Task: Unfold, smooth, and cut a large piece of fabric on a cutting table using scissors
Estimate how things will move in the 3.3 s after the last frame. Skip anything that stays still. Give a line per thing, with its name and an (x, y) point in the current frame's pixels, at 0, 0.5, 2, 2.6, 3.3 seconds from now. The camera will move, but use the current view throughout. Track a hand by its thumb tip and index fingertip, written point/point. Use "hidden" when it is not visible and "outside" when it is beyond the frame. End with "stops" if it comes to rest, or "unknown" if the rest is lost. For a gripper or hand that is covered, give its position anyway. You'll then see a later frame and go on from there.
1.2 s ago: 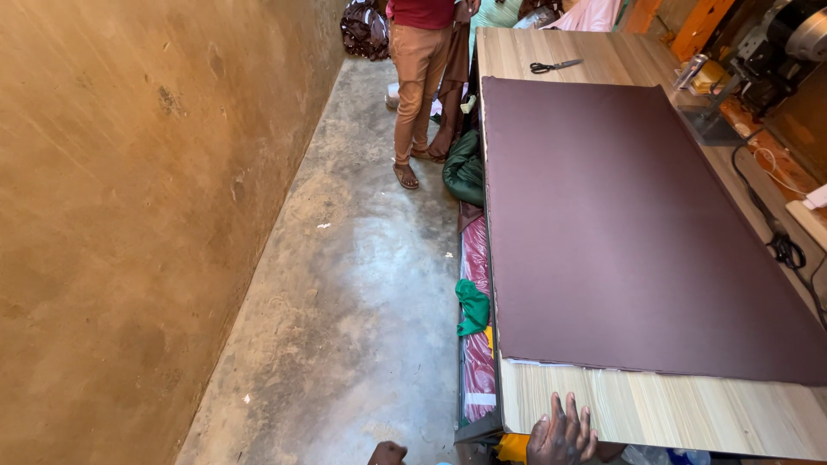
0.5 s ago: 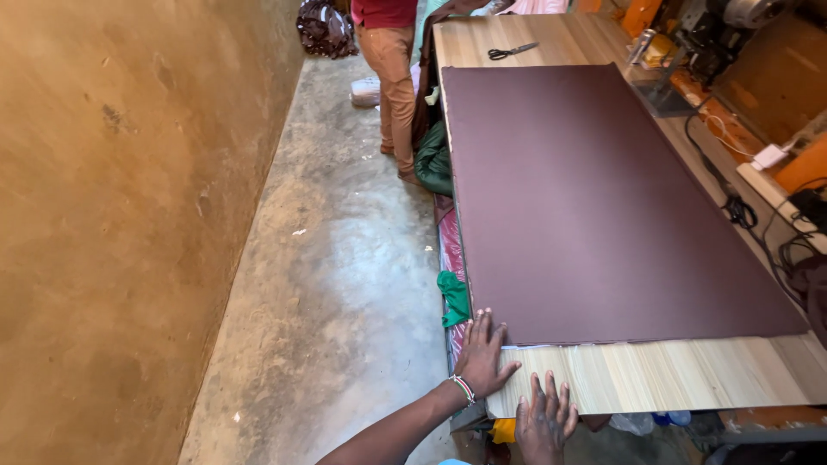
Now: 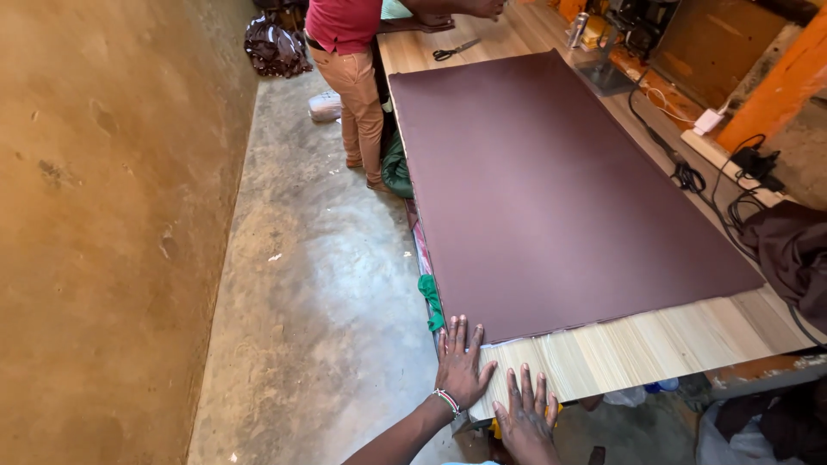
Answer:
left hand: (495, 361)/(480, 324) (494, 361)/(481, 324) (493, 361)/(481, 325) (492, 360)/(478, 323) (478, 427)/(475, 413)

